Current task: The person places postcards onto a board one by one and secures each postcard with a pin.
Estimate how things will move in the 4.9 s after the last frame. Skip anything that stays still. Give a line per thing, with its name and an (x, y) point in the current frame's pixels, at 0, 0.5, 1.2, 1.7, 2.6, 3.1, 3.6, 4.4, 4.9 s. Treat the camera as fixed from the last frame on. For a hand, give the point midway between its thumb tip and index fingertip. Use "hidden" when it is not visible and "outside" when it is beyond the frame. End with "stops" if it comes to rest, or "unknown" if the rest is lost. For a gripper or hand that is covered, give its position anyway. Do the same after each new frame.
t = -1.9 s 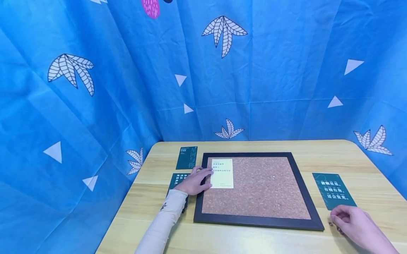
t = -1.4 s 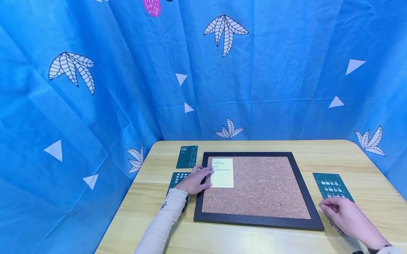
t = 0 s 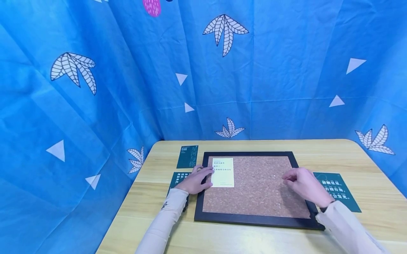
small silver thumbtack: (283, 179) (270, 168) (258, 158) (249, 155) (239, 155) (234, 156) (232, 156) hidden hidden
right hand: (282, 182) (269, 170) (256, 161) (248, 157) (238, 156) (237, 158) (232, 160) stops

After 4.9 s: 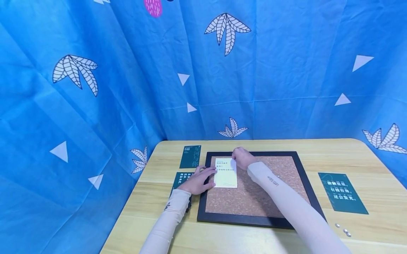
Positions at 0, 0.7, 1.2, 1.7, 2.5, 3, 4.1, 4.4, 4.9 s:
right hand: (235, 163) (237, 162) (236, 163) (236, 163) (236, 165) (236, 166) (239, 161) (246, 157) (260, 157)

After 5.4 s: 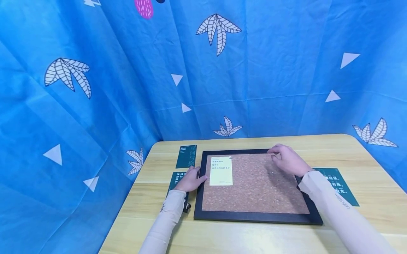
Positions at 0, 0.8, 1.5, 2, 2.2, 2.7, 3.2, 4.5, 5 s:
right hand: (268, 155) (303, 156) (334, 168) (332, 179) (332, 181) (336, 184) (338, 187) (338, 181) (338, 176)

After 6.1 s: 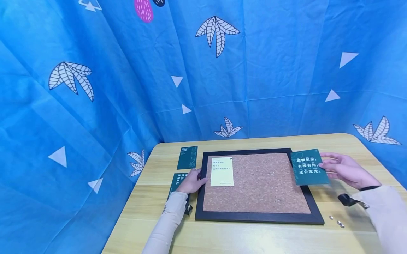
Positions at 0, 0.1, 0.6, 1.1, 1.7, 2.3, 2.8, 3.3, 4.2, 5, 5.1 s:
dark green postcard with three lines of white text: (310, 167) (308, 166) (300, 162) (292, 160) (281, 160) (272, 160) (264, 161) (257, 164) (251, 169) stops
right hand: (317, 161) (316, 160) (306, 157) (299, 154) (288, 153) (279, 153) (270, 154) (263, 156) (256, 161) (254, 163) (254, 164)

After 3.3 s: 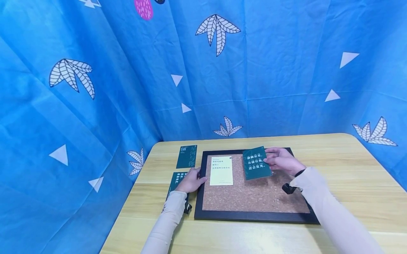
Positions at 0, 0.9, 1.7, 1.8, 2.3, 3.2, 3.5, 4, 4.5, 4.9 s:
dark green postcard with three lines of white text: (256, 163) (251, 168) (249, 169) stops
left hand: (201, 172) (201, 172) (202, 172) (202, 172) (202, 172) (202, 172) (202, 172) (202, 172) (207, 167) (222, 168)
right hand: (263, 156) (256, 160) (254, 163) (253, 163) (254, 166) stops

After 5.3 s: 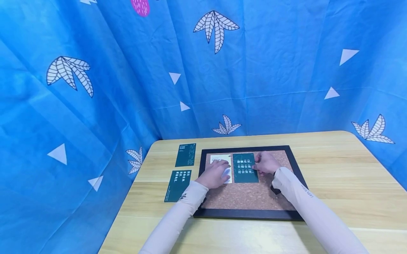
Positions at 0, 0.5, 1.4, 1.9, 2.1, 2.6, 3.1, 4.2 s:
left hand: (228, 171) (233, 176) stops
right hand: (252, 166) (252, 166) (252, 166) (254, 165) (258, 164) (271, 164) (286, 167) (320, 191)

